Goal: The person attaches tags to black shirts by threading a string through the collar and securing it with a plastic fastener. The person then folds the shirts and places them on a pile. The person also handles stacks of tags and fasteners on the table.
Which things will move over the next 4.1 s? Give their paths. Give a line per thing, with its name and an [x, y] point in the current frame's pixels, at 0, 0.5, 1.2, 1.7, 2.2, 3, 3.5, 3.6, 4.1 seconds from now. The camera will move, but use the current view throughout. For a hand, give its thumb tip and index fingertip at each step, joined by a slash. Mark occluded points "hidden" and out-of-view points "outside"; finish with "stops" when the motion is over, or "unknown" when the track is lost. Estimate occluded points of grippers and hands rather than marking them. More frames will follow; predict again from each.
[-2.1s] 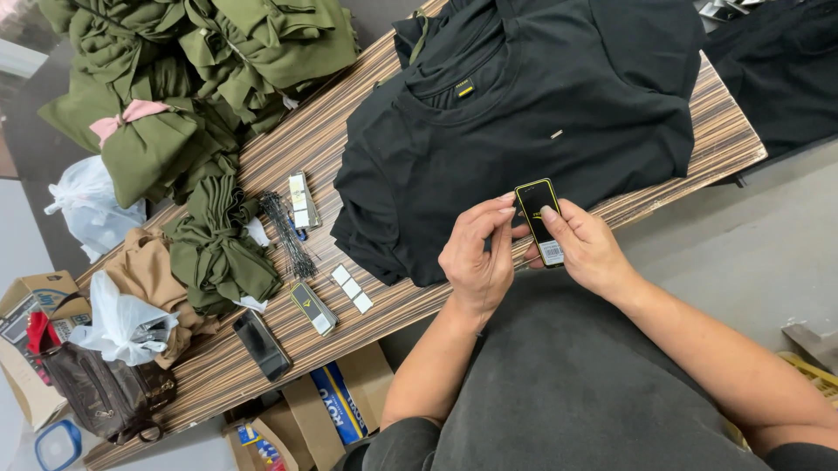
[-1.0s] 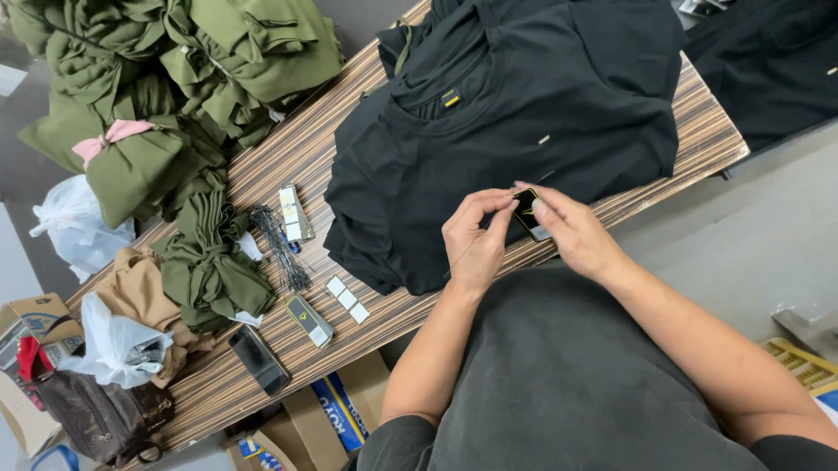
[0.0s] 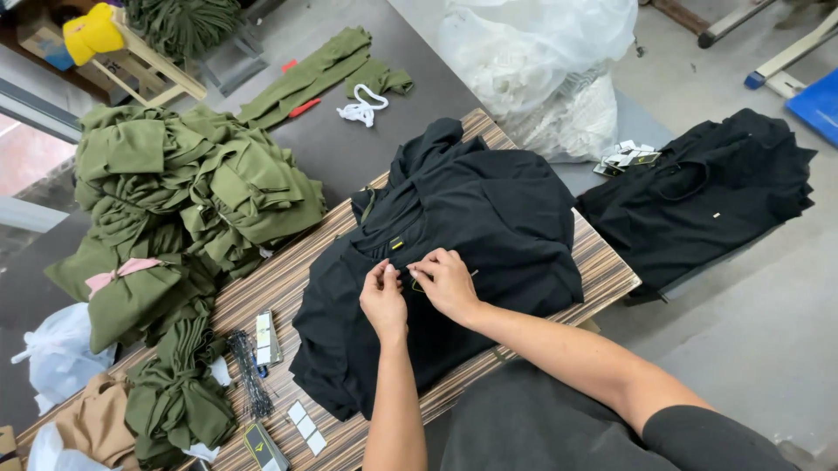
black and yellow hang tag: [426, 284] [434, 302] [438, 307] [438, 304] [437, 300] [440, 300] stops
left hand: [389, 267]/[388, 262] [391, 261]/[390, 263] [399, 263]/[397, 265] [399, 268]/[396, 271] [394, 271]/[393, 269] [397, 276]/[401, 275] [402, 282]/[406, 283] [402, 281]/[406, 282] [407, 274]/[412, 278]
right hand: [415, 270]/[413, 269] [414, 269]/[411, 268] [422, 259]/[417, 260] [419, 255]/[412, 258] [402, 262]/[410, 267] [405, 251]/[411, 267] stops

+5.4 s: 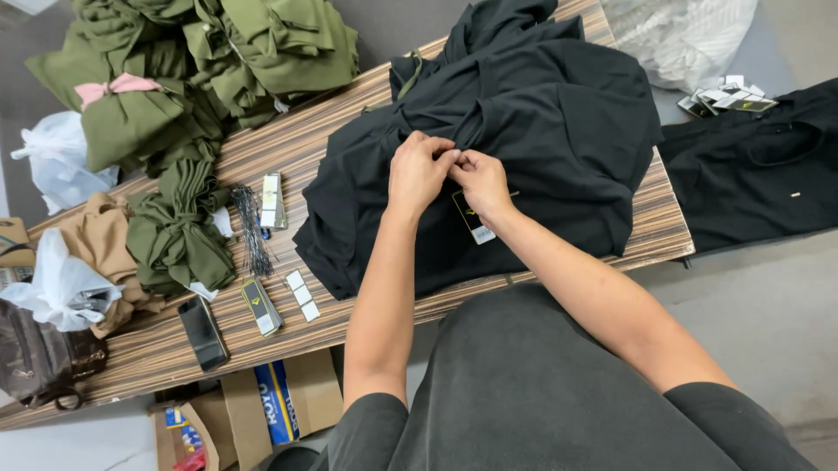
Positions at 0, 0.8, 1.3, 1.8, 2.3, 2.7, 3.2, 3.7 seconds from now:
left hand: [455, 151]/[450, 147] [456, 157]/[453, 154] [454, 152]/[455, 156] [458, 157]/[458, 160] [458, 160]/[457, 164] [457, 161]/[455, 164] stops
right hand: [447, 164]/[450, 167] [445, 161]/[446, 164] [471, 162]/[455, 167] [459, 168]/[454, 178] [459, 169]/[458, 187] [458, 170]/[460, 188] [458, 169]/[459, 189] [454, 171]/[450, 170]

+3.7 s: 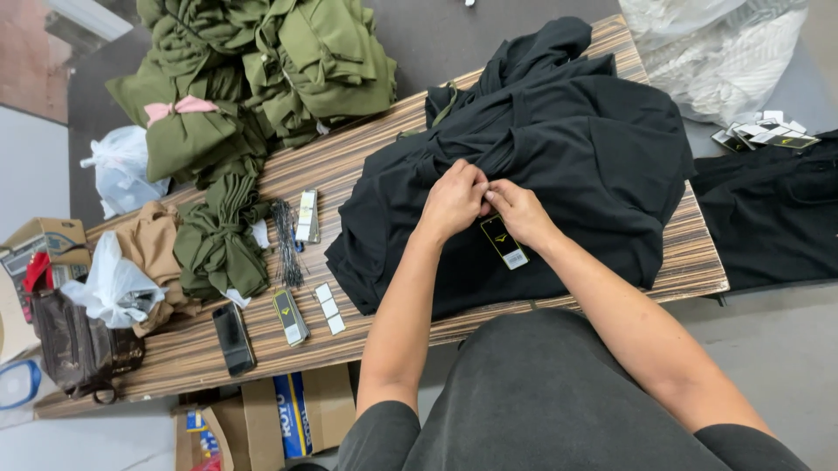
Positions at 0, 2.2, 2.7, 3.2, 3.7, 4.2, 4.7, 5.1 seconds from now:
black T-shirt: [511, 205] [660, 393] [836, 291] outside [794, 212] stops
black T-shirt: hidden [504, 210] [504, 210] [504, 210] [504, 210] [504, 210] [513, 220] [508, 249]
black and yellow hang tag: [503, 242] hidden hidden outside [823, 139] [823, 139] hidden hidden
left hand: [486, 186]/[480, 191] [401, 386]/[373, 381] [704, 256]/[700, 250] [811, 246]/[814, 243] [807, 363]/[783, 351] [614, 268]/[614, 257] [410, 306]/[404, 306] [398, 287]/[397, 284]

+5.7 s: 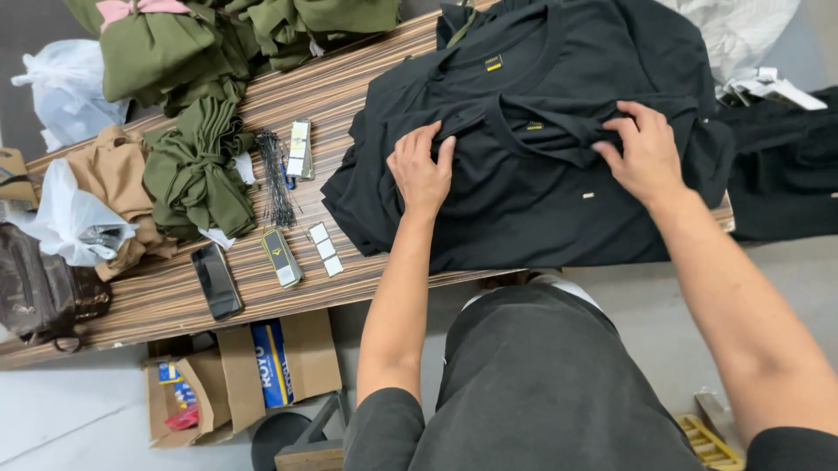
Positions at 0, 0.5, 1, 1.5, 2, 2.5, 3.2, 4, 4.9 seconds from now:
black T-shirt: [524, 183] [536, 166] [532, 158] [529, 153] [526, 158] [429, 179] stops
tag with three white labels: [325, 249] [325, 249] [325, 249] [325, 249] [325, 249] [325, 249] [334, 250] [334, 268] [369, 262]
left hand: [450, 141]/[441, 129] [397, 130]/[393, 129] [487, 103]/[466, 73] [484, 108]/[465, 72] [498, 108]/[468, 69] [292, 275]/[294, 277] [340, 273]/[321, 268] [322, 289]/[323, 287] [272, 265]/[276, 267]
right hand: [601, 143]/[610, 122] [643, 15]/[635, 15] [516, 77]/[522, 71] [518, 78]/[522, 75] [518, 77]/[518, 70] [501, 168]/[504, 172] [373, 279]/[372, 269] [354, 269]/[357, 257] [374, 263]/[381, 263]

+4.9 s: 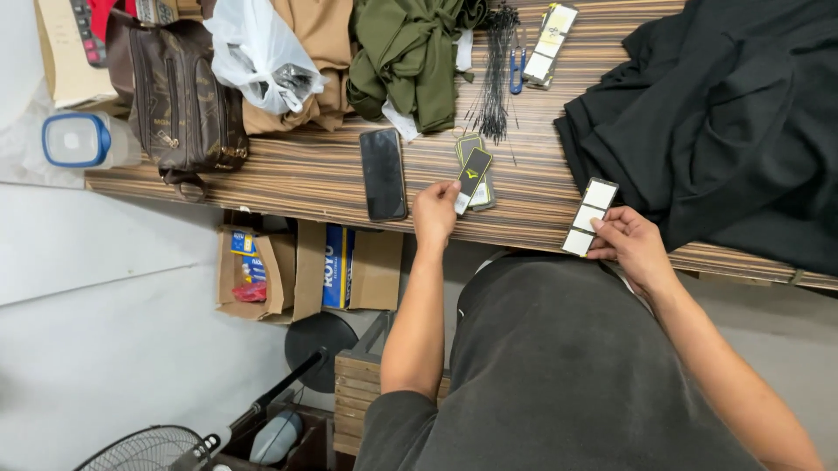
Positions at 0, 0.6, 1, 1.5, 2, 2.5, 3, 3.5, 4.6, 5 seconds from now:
black and yellow hang tag: [471, 179] [557, 204] [577, 203] [593, 196] [586, 226] [621, 242] [622, 235] [628, 218] [792, 193] [801, 206]
tag with three white labels: [591, 217] [573, 209] [573, 214] [588, 205] [584, 232] [617, 244] [620, 234] hidden [824, 195] outside
stack of black hang tags: [479, 181] [479, 181] [479, 181] [455, 172] [458, 177] [461, 183] [464, 189] stops
black string fastener: hidden hidden hidden hidden hidden hidden hidden [479, 106] [751, 175] [822, 149]
left hand: [458, 183]/[457, 186] [548, 209]/[539, 208] [511, 173]/[463, 156] [467, 198]/[435, 166] [486, 157]/[482, 152] [480, 92]/[474, 98] [479, 94]/[475, 102] [467, 91]/[461, 80] [757, 168]/[755, 154] [820, 146]/[814, 136]
right hand: [596, 220]/[600, 222] [571, 214]/[571, 215] [586, 212]/[587, 213] [601, 204]/[601, 207] [585, 239]/[589, 225] [615, 256]/[618, 235] [626, 251]/[623, 232] [631, 224]/[618, 214] [801, 191]/[768, 186] [815, 201]/[786, 196]

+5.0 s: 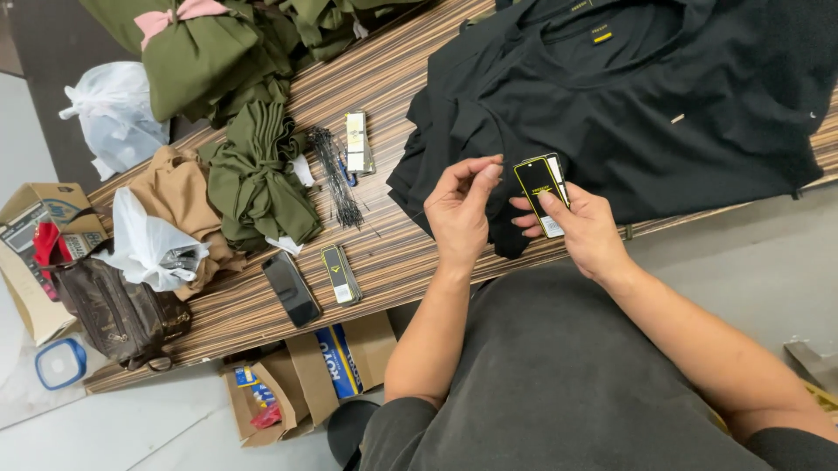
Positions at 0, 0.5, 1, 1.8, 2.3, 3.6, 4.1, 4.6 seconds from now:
black and yellow hang tag: [543, 196] [531, 199] [548, 194] [552, 195] [555, 197] [641, 147] [631, 128] [611, 126]
black string fastener: [500, 166] [506, 178] [500, 170] [530, 165] [494, 219] [637, 103] [631, 74] [597, 73]
left hand: [497, 166]/[490, 160] [514, 177]/[500, 179] [495, 160]/[489, 156] [532, 166]/[524, 163] [551, 174]/[543, 165] [632, 124]/[626, 105] [626, 101]/[620, 87] [563, 81]/[541, 72]
right hand: [540, 193]/[528, 194] [546, 189]/[529, 191] [547, 191]/[532, 193] [548, 187]/[533, 194] [547, 197]/[534, 196] [647, 99]/[637, 91] [633, 73]/[615, 79] [608, 85]/[608, 77]

